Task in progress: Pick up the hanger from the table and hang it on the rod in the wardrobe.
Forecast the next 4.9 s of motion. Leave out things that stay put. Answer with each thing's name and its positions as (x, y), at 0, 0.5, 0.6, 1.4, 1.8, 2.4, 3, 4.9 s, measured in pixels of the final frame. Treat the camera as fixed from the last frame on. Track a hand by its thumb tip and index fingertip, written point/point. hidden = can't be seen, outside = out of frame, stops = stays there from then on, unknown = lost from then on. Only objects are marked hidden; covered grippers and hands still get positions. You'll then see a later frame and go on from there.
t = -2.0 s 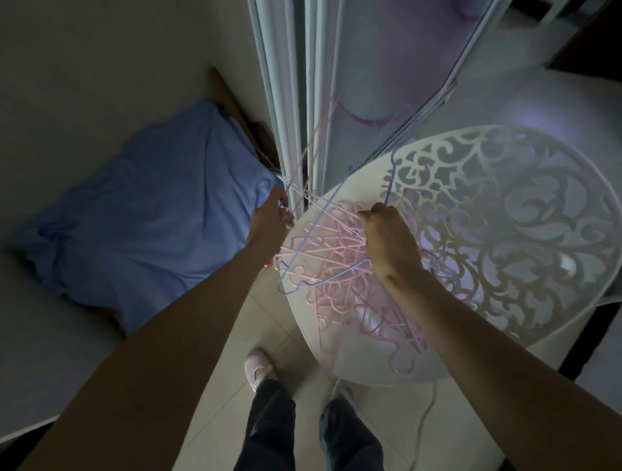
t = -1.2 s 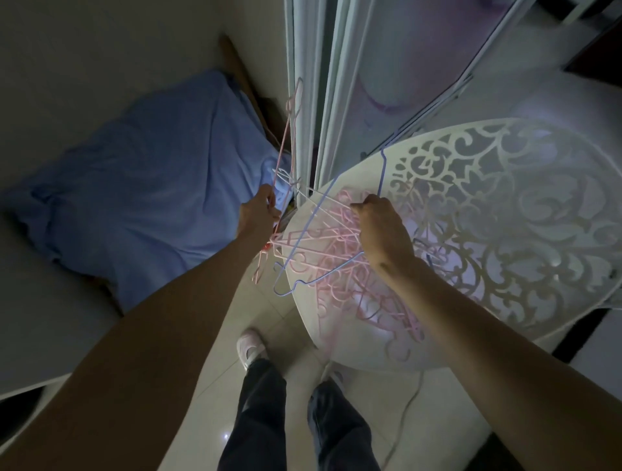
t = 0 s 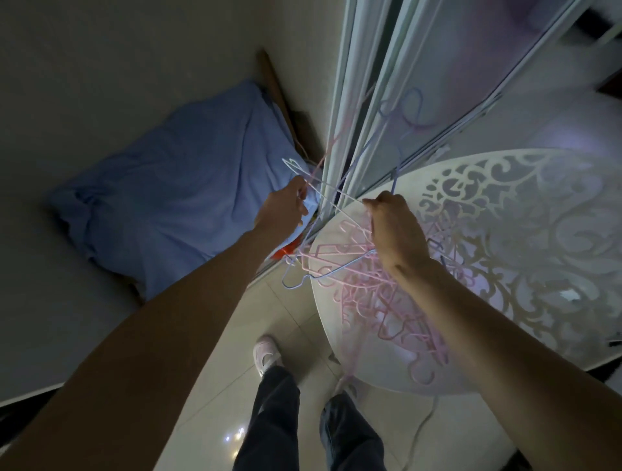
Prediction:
pink wire hanger: (313, 180) (258, 188) (242, 189) (62, 153) outside hidden hidden hidden
blue wire hanger: (358, 194) (337, 194) (329, 193) (306, 142) (204, 82) outside hidden hidden
white wire hanger: (352, 209) (339, 209) (340, 208) (350, 163) (259, 101) outside hidden hidden
left hand: (293, 201)/(304, 200) (249, 153)/(258, 160) (217, 150)/(226, 149) (55, 158)/(66, 146) outside unknown
right hand: (387, 212)/(366, 200) (367, 166)/(361, 172) (362, 157)/(353, 165) (378, 61)/(379, 102) (242, 11)/(220, 14) outside unknown

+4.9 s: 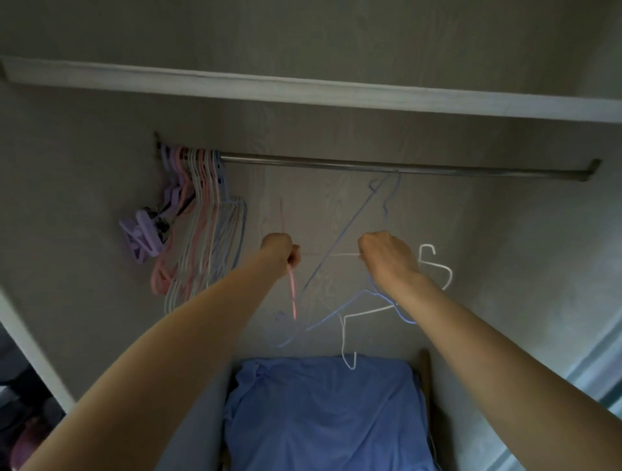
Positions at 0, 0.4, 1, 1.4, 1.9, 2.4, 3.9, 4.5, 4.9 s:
pink wire hanger: (289, 262) (271, 242) (268, 243) (271, 238) (256, 245) (248, 240) (225, 231) (225, 231) hidden
blue wire hanger: (355, 267) (366, 250) (356, 240) (353, 222) (351, 209) (317, 205) (318, 315) (270, 239) (275, 228)
white wire hanger: (360, 282) (383, 255) (367, 238) (363, 222) (367, 214) (338, 219) (367, 285) (350, 247) (331, 222)
left hand: (284, 247)/(290, 244) (275, 215)/(284, 223) (268, 226)/(274, 228) (286, 179)/(279, 141) (274, 173)/(270, 141) (246, 174)/(246, 145) (328, 259)/(331, 259) (269, 188)/(285, 188) unknown
right hand: (373, 251)/(371, 247) (386, 232)/(375, 227) (370, 207)/(362, 203) (383, 237)/(370, 221) (373, 240)/(363, 218) (343, 192)/(333, 186) (396, 264)/(390, 259) (371, 236)/(374, 231) (342, 219)/(344, 211)

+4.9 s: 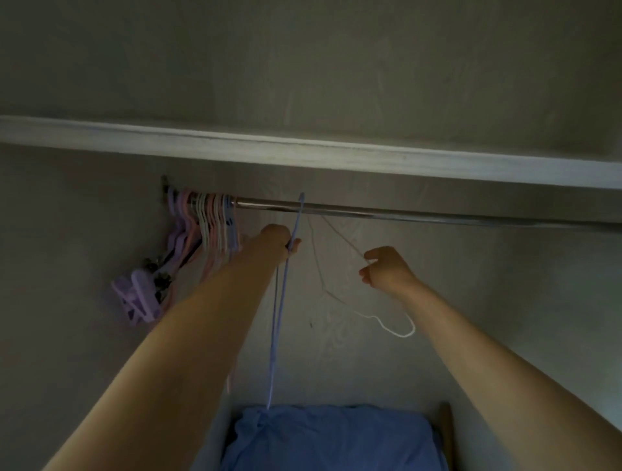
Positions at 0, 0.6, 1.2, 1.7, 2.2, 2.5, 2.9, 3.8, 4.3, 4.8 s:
blue wire hanger: (297, 315) (300, 287) (286, 300) (260, 305) (243, 312) (255, 309) (255, 309) (255, 309) (255, 309) hidden
white wire hanger: (350, 274) (343, 272) (333, 268) (330, 262) (315, 254) (332, 267) (362, 292) (342, 315) (335, 281) (294, 289)
right hand: (364, 272)/(365, 261) (350, 259)/(348, 254) (338, 257)/(334, 257) (332, 250)/(322, 248) (316, 239)/(307, 237) (334, 249)/(323, 247) (379, 275)/(377, 259) (363, 258)/(348, 271) (343, 202)/(335, 192) (309, 199)/(299, 192)

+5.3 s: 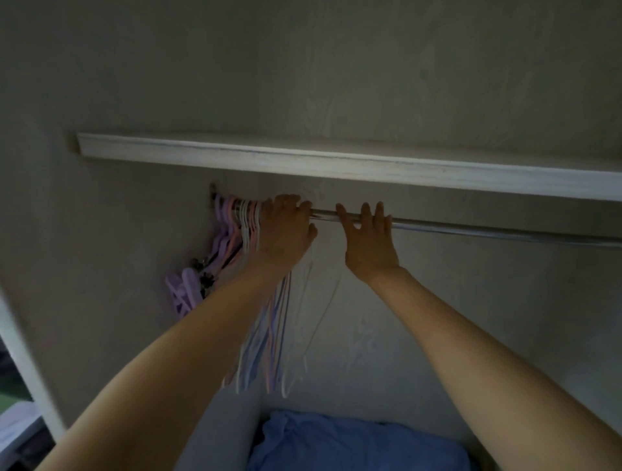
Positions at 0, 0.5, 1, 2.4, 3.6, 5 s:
white wire hanger: (306, 316) (282, 311) (279, 314) hidden hidden hidden
left hand: (310, 222)/(306, 197) (295, 234)/(306, 198) (296, 244)/(300, 206) outside outside outside
right hand: (352, 246)/(343, 200) (343, 246)/(329, 204) (346, 249)/(333, 205) outside outside outside

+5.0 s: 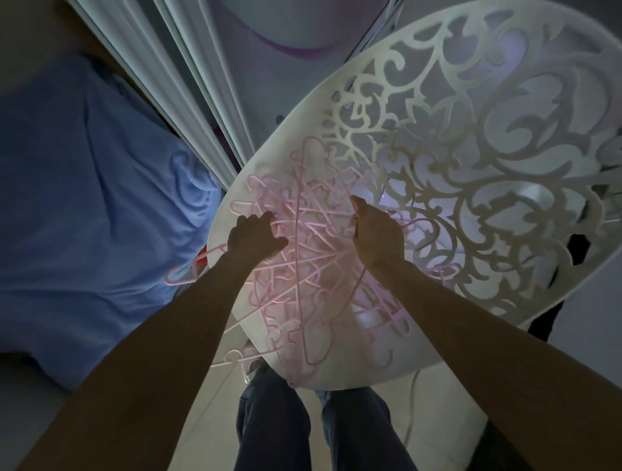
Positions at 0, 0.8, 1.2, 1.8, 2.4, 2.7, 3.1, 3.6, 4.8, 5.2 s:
pink wire hanger: (326, 253) (326, 253) (334, 242) (336, 243) (344, 244) (335, 248) (327, 250) (314, 258) (303, 243) (298, 250)
pink plastic hanger: (243, 248) (249, 238) (251, 226) (252, 228) (261, 229) (246, 222) (246, 230) (238, 238) stops
pale pink plastic hanger: (255, 325) (255, 329) (250, 331) (252, 334) (251, 333) (251, 334) (246, 334) (246, 339) (223, 331) (223, 331)
left hand: (284, 237)/(272, 215) (293, 226)/(282, 208) (299, 217)/(288, 197) (304, 217)/(291, 203) (315, 218)/(294, 204) (299, 210)/(278, 195) (294, 215)/(275, 202) (290, 218)/(270, 202) (281, 206)/(275, 213) (271, 206)/(271, 218)
right hand: (365, 214)/(356, 192) (360, 207)/(354, 195) (370, 207)/(360, 179) (373, 208)/(362, 175) (382, 205)/(373, 172) (373, 201)/(359, 168) (357, 198)/(351, 183) (336, 190)/(338, 190) (310, 186)/(320, 206) (310, 172)/(318, 181)

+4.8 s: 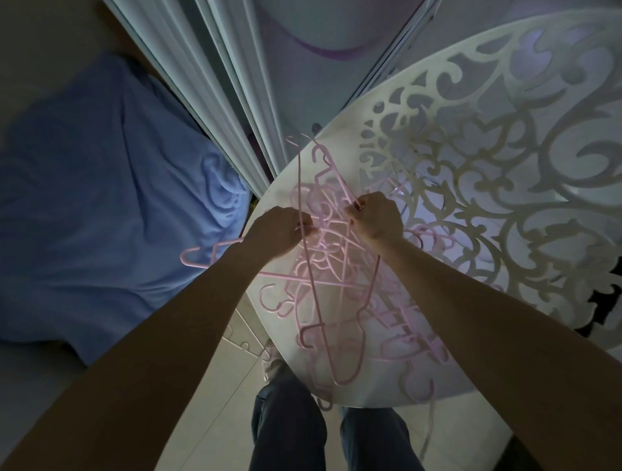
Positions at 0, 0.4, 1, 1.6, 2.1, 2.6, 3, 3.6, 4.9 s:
pink wire hanger: (337, 260) (332, 268) (359, 291) (279, 249) (13, 236) outside hidden hidden hidden
pink plastic hanger: (267, 257) (270, 257) (257, 269) (3, 322) outside outside hidden hidden hidden
left hand: (318, 222)/(309, 228) (308, 224)/(307, 235) (281, 222)/(291, 230) outside outside outside unknown
right hand: (347, 201)/(356, 222) (350, 190)/(357, 198) (397, 173)/(390, 181) (267, 144)/(262, 173) outside/(53, 214) unknown

